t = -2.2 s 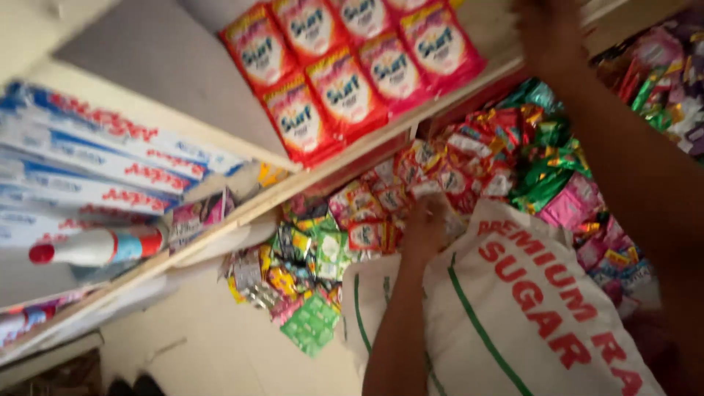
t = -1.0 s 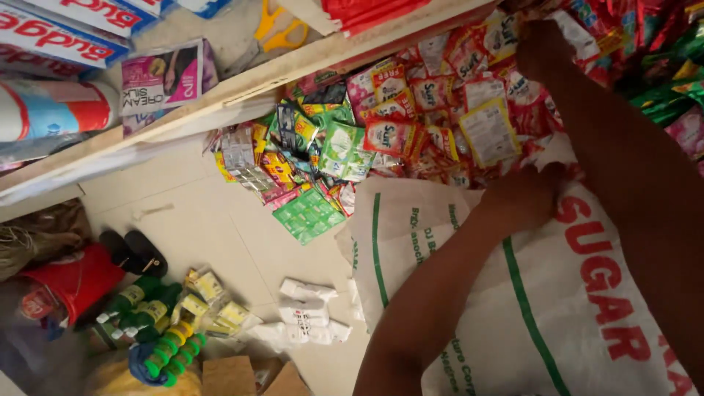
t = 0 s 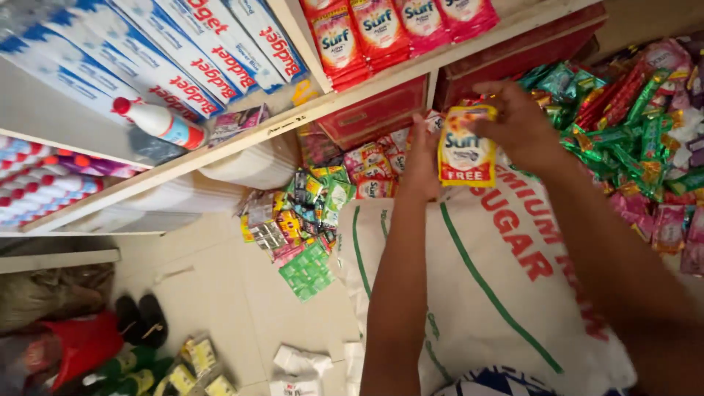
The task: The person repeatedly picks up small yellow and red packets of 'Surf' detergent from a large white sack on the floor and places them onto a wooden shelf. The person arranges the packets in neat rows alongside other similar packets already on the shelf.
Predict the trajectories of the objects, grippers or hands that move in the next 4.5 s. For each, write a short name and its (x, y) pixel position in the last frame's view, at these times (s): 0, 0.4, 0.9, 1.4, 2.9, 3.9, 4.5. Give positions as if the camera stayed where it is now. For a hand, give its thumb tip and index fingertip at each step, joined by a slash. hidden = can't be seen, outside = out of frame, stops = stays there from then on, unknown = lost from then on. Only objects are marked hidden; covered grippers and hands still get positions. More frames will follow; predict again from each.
yellow Surf detergent packet: (466, 145) (422, 177) (426, 178) (434, 187) (446, 205) (434, 176) (477, 124)
left hand: (427, 130)/(453, 133) (411, 170)/(407, 167) (401, 169)/(408, 166) (406, 167)/(415, 171) (419, 175)/(439, 171) (386, 171)/(412, 155) (462, 119)/(457, 123)
right hand: (470, 130)/(479, 88) (437, 164)/(438, 170) (433, 167)/(440, 178) (437, 161)/(439, 175) (427, 169)/(433, 134) (450, 156)/(453, 161) (486, 102)/(483, 107)

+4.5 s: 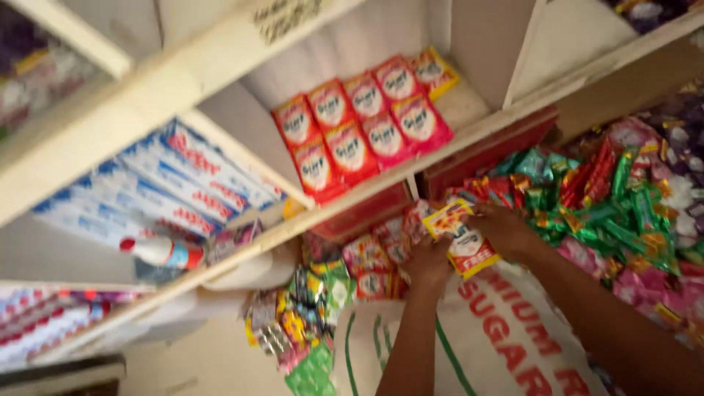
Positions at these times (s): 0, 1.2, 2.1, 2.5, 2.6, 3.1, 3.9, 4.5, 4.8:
yellow Surf detergent packet: (462, 236) (458, 97) (465, 106) (461, 107) (459, 108) (460, 109) (454, 98) (462, 100) hidden
left hand: (447, 232)/(445, 234) (439, 247)/(437, 236) (444, 245)/(440, 234) (444, 244)/(442, 236) (444, 244)/(441, 236) (444, 245)/(442, 233) (445, 245)/(442, 234) (445, 247)/(443, 235) (450, 255)/(451, 246)
right hand: (465, 219)/(464, 221) (459, 120)/(446, 101) (470, 91)/(470, 89) (458, 109)/(463, 91) (459, 111)/(462, 93) (458, 114)/(453, 96) (455, 114)/(443, 95) (472, 131)/(463, 117) unknown

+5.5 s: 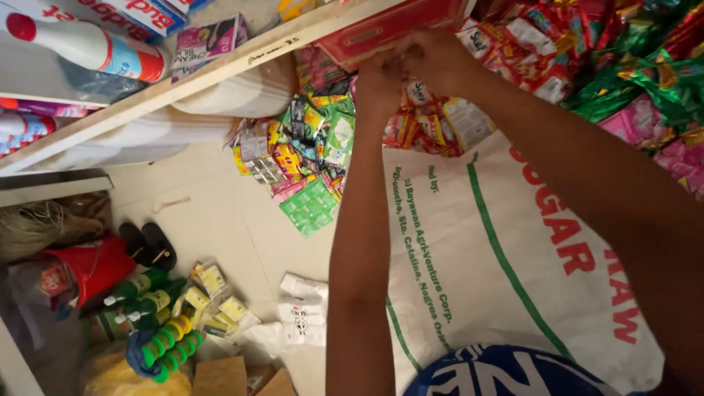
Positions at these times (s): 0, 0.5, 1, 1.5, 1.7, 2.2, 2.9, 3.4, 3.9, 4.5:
yellow Surf detergent packet: hidden hidden hidden (408, 59) (413, 53) (472, 116) (482, 126) (451, 156) (445, 162) (437, 157)
left hand: (397, 64)/(398, 62) (383, 85)/(381, 82) (401, 88)/(394, 87) (397, 55)/(398, 47) (396, 52)/(391, 43) (417, 110)/(423, 107) (432, 121)/(434, 134) (416, 137)/(452, 101) (416, 137)/(449, 101) (404, 143)/(444, 102)
right hand: (408, 63)/(401, 59) (438, 93)/(439, 91) (430, 103)/(422, 105) (423, 51)/(434, 59) (439, 37)/(449, 38) (497, 92)/(502, 107) (495, 105)/(507, 116) (431, 144)/(445, 81) (425, 154)/(437, 92) (429, 142)/(431, 96)

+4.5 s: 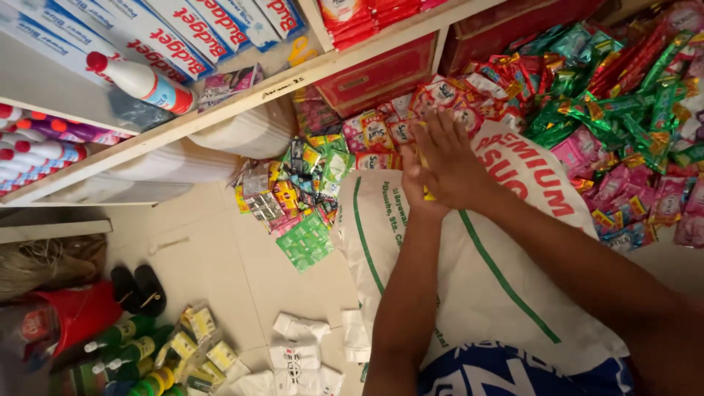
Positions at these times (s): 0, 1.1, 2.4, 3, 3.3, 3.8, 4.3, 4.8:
yellow Surf detergent packet: (427, 165) (469, 136) (514, 40) outside outside outside outside outside
left hand: (398, 154)/(428, 121) (458, 147)/(460, 136) (520, 52)/(527, 56) (529, 14)/(531, 20) (486, 67)/(491, 68) (461, 102)/(465, 101) (442, 81)/(443, 76) (433, 178)/(428, 175)
right hand: (419, 153)/(418, 115) (505, 102)/(504, 104) outside outside outside outside outside (431, 182)/(436, 182)

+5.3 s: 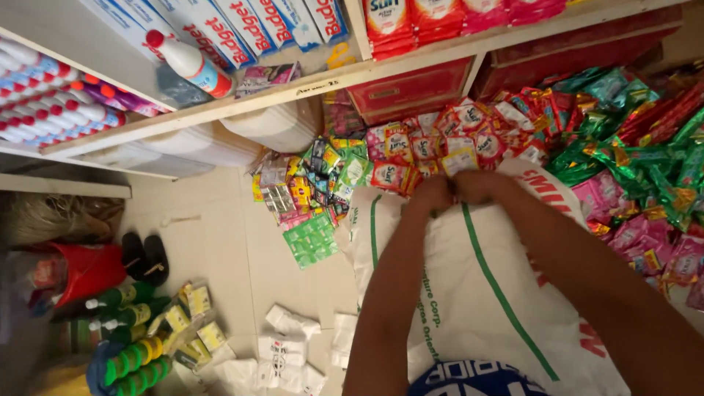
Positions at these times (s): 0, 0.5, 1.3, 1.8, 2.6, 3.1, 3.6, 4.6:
yellow Surf detergent packet: (461, 163) (461, 163) (468, 176) (459, 111) (433, 168) (438, 172) (442, 169) (445, 169)
left hand: (452, 197)/(443, 187) (448, 144)/(441, 146) (457, 166)/(453, 164) (460, 121)/(457, 119) (424, 159)/(426, 168) (426, 154)/(430, 171) (424, 153)/(434, 172) (411, 151)/(428, 155)
right hand: (459, 193)/(465, 191) (466, 150)/(471, 153) (476, 179)/(483, 179) (479, 71)/(456, 98) (445, 157)/(446, 161) (445, 155)/(447, 166) (449, 140)/(456, 163) (451, 138)/(454, 157)

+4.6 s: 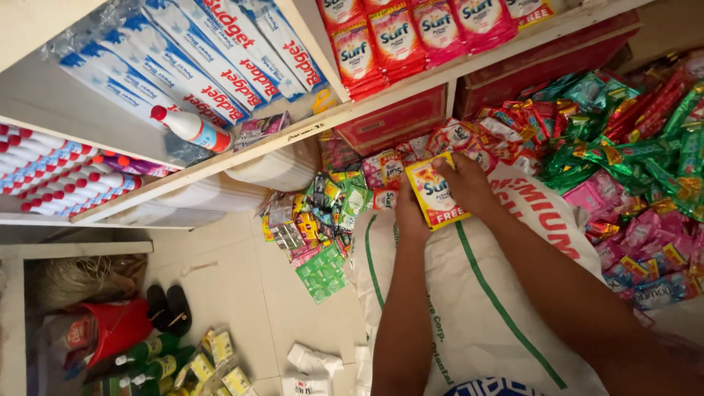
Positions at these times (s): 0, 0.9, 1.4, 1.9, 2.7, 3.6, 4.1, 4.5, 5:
yellow Surf detergent packet: (437, 190) (428, 190) (442, 195) (458, 173) (460, 171) (510, 99) outside outside outside
left hand: (403, 178)/(419, 180) (409, 182)/(421, 170) (425, 187)/(434, 177) (456, 195)/(455, 188) (460, 197)/(461, 191) (516, 129)/(512, 138) (525, 45)/(532, 53) (494, 105)/(501, 109) (445, 163)/(446, 152)
right hand: (436, 162)/(441, 179) (408, 198)/(409, 169) (447, 158)/(445, 160) (474, 138)/(477, 142) (476, 135)/(477, 141) (523, 64)/(518, 76) outside outside outside

